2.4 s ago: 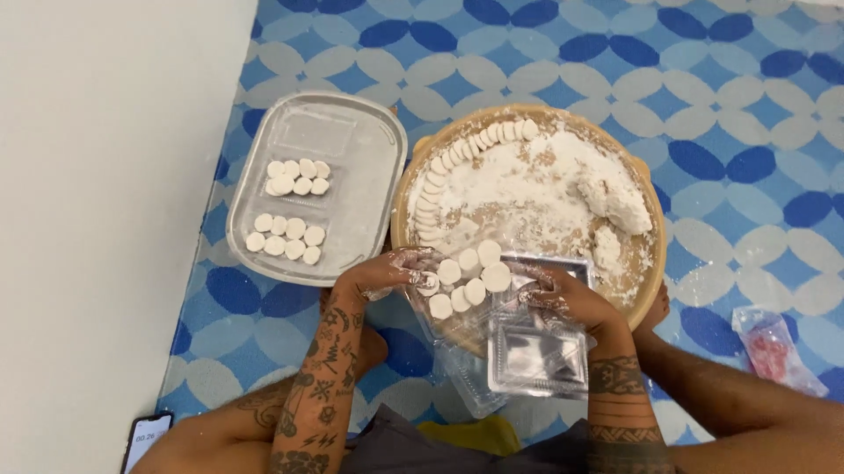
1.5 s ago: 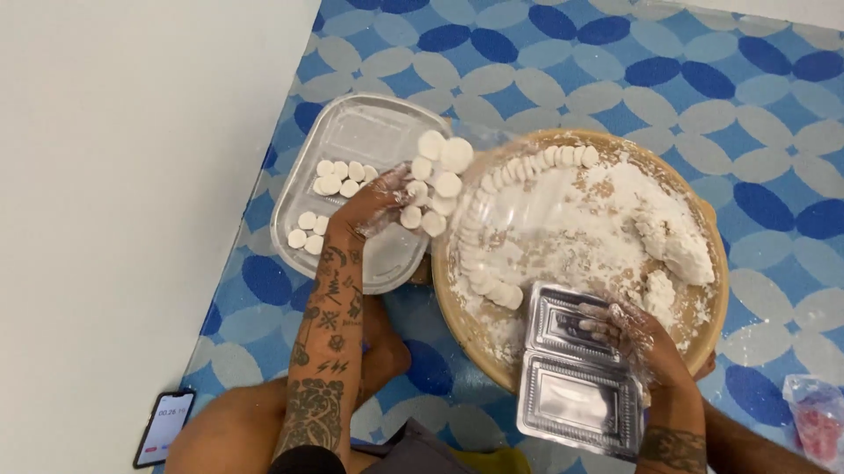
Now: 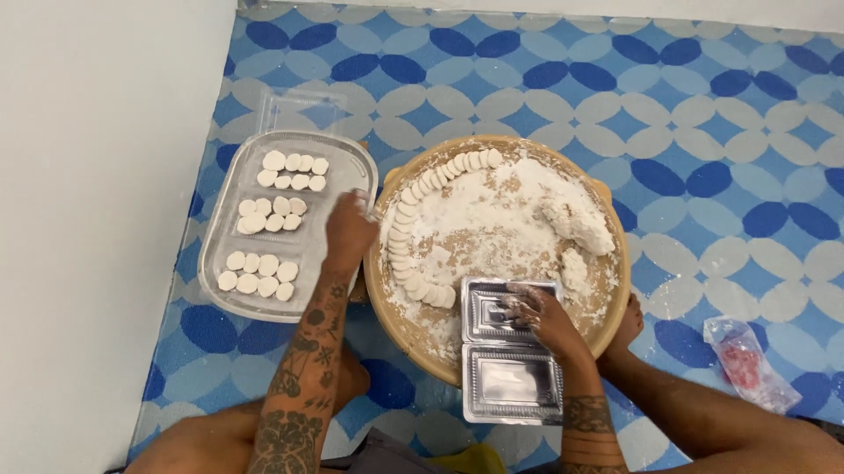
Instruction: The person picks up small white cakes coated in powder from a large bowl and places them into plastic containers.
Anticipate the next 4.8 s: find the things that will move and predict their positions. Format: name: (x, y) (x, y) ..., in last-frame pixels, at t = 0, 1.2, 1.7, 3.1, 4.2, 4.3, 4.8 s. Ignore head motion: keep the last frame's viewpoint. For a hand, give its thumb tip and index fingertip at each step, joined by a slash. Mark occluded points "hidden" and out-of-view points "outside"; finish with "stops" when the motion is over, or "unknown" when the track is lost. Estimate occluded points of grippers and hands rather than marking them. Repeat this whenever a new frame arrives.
small round white cake: hidden (479, 294) (514, 282) (565, 287) (518, 285) (521, 284) (524, 292)
left hand: (374, 224)/(363, 202) (476, 295)/(472, 287) (505, 294)/(497, 279) (582, 280)/(590, 228) (500, 300)/(501, 280) (502, 297)/(504, 275) (520, 310)/(516, 283)
right hand: (513, 312)/(508, 293) (490, 314)/(485, 298) (529, 284)/(523, 278) (562, 288)/(557, 285) (538, 278)/(532, 275) (539, 281)/(534, 276) (531, 299)/(531, 287)

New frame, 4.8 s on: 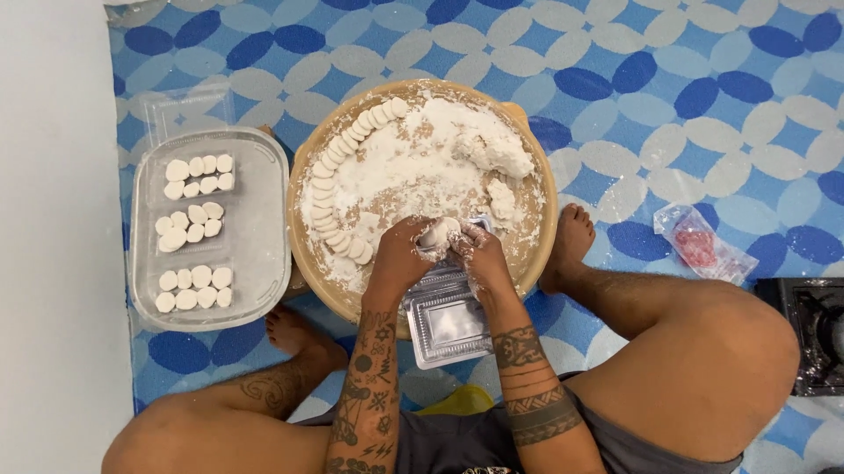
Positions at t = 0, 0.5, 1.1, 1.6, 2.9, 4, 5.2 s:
left hand: (441, 251)/(432, 226) (430, 245)/(427, 229) (430, 243)/(419, 233) (435, 241)/(428, 236) (437, 252)/(431, 232) (426, 259)/(426, 223) (404, 224)/(406, 217)

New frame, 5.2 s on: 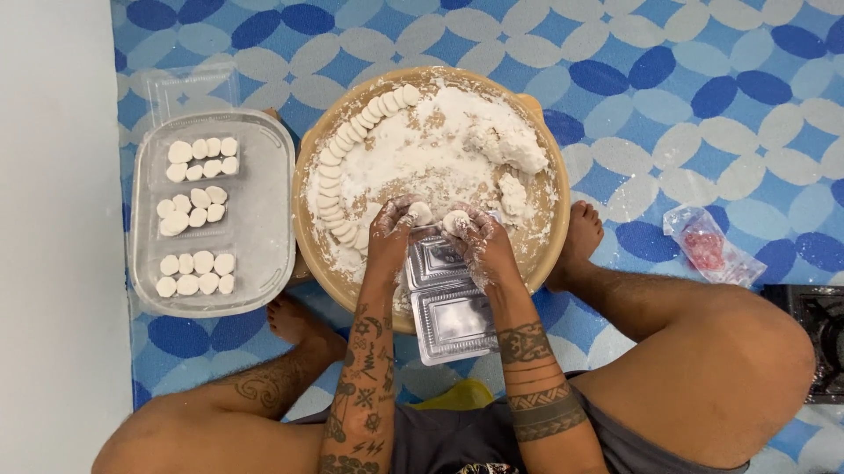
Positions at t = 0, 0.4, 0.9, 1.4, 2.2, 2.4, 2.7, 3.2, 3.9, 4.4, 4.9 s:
small round white cake: (456, 221) (461, 220) (460, 225) (463, 228) (476, 236) (475, 238) hidden hidden hidden hidden hidden
small round white cake: (419, 213) (422, 230) (429, 234) (433, 239) (449, 242) (450, 241) (455, 240) (437, 230) stops
left hand: (410, 219)/(413, 211) (420, 238)/(415, 229) (439, 245)/(440, 240) (446, 248)/(449, 243) (439, 258)/(440, 249) (438, 261)/(436, 256) (442, 261)/(438, 245) (423, 243)/(411, 213) (436, 237)/(433, 227) (439, 247)/(440, 234) (430, 236)/(433, 224)
right hand: (458, 226)/(461, 210) (464, 220)/(466, 210) (467, 221)/(464, 211) (469, 224)/(466, 213) (481, 243)/(480, 226) (475, 247)/(473, 234) (471, 244)/(473, 233) (448, 238)/(443, 234) (451, 234)/(453, 223) (453, 226)/(454, 215) (457, 234)/(455, 229)

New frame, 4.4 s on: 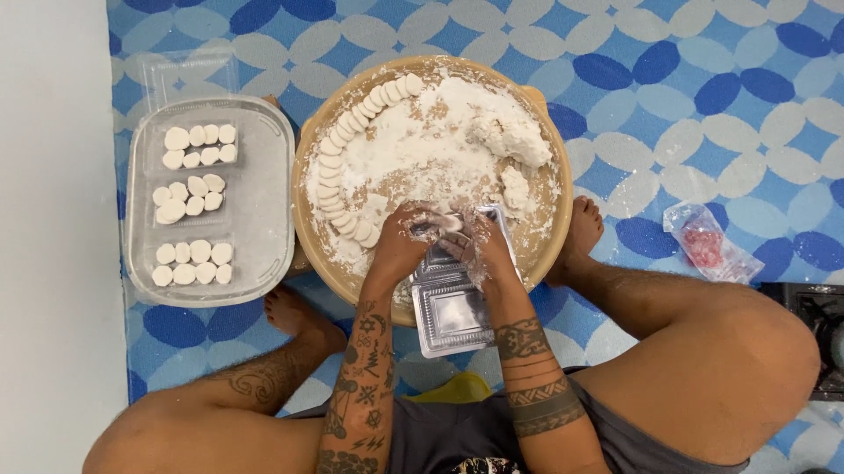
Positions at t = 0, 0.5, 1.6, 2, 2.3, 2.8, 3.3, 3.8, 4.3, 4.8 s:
small round white cake: (450, 222) (442, 222) (445, 227) (434, 240) (425, 242) (427, 247) (431, 248) stops
small round white cake: hidden hidden hidden hidden hidden hidden (402, 222) (430, 219) stops
left hand: (443, 239)/(444, 227) (434, 228)/(437, 216) (421, 226)/(425, 210) (357, 238)/(350, 220) (368, 245)/(361, 218) (347, 227)/(337, 219) (388, 229)/(388, 218) (423, 238)/(426, 213) (424, 232)/(425, 218) (418, 226)/(420, 220)
right hand: (457, 219)/(457, 208) (460, 226)/(458, 222) (453, 225)/(456, 215) (446, 241)/(450, 227) (437, 246)/(440, 233) (434, 248)/(439, 234) (427, 239)/(424, 228) (452, 219)/(449, 216) (446, 222)/(446, 213) (446, 227)/(448, 213)

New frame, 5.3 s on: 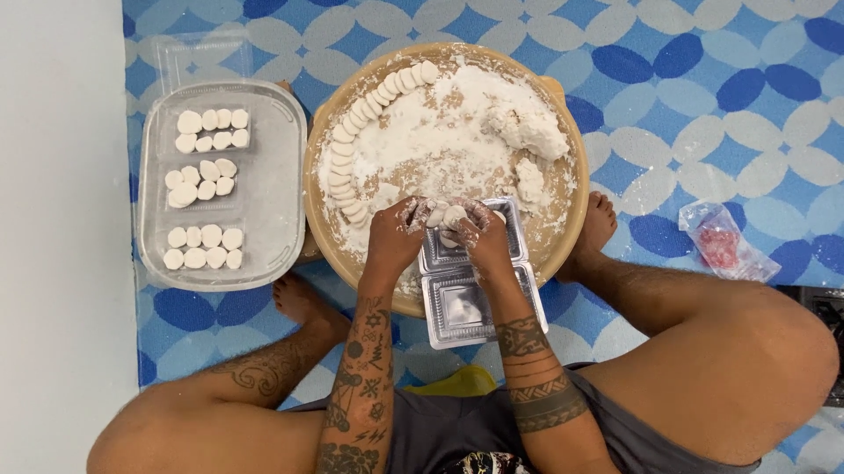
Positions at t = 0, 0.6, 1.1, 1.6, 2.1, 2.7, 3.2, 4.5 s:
small round white cake: (454, 215) (472, 213) (486, 210) (506, 198) (432, 229) (436, 232) (439, 234) hidden
left hand: (428, 208)/(431, 214) (433, 224)/(426, 217) (435, 265)/(444, 239) (422, 232)/(416, 214) (427, 237)/(427, 233) (426, 231)/(420, 225) (426, 231)/(420, 225) (460, 230)/(453, 221)
right hand: (462, 219)/(463, 205) (475, 210)/(479, 203) (485, 211)/(491, 196) (514, 206)/(510, 198) (442, 238)/(441, 225) (449, 241)/(448, 225) (454, 251)/(448, 242) (489, 208)/(483, 201)

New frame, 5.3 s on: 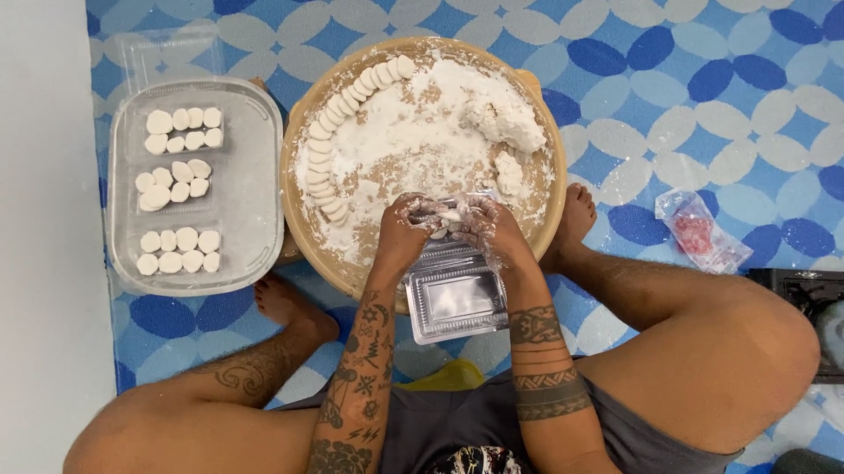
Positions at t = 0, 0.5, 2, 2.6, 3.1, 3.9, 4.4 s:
small round white cake: (451, 216) (464, 213) (474, 236) (482, 238) stops
handful of powdered white cakes: (331, 205) (331, 205) (329, 205) (410, 205) (417, 210) (367, 207) (376, 206)
left hand: (444, 229)/(438, 216) (446, 227)/(442, 211) (347, 217)/(327, 207) (405, 223)/(398, 212) (364, 221)/(367, 211) (365, 228)/(339, 219) (355, 223)/(355, 215)
right hand: (475, 205)/(469, 198) (478, 216)/(483, 192) (476, 216)/(486, 203) (432, 222)/(432, 205) (450, 203)/(432, 201) (372, 249)/(380, 228) (390, 240)/(397, 219)

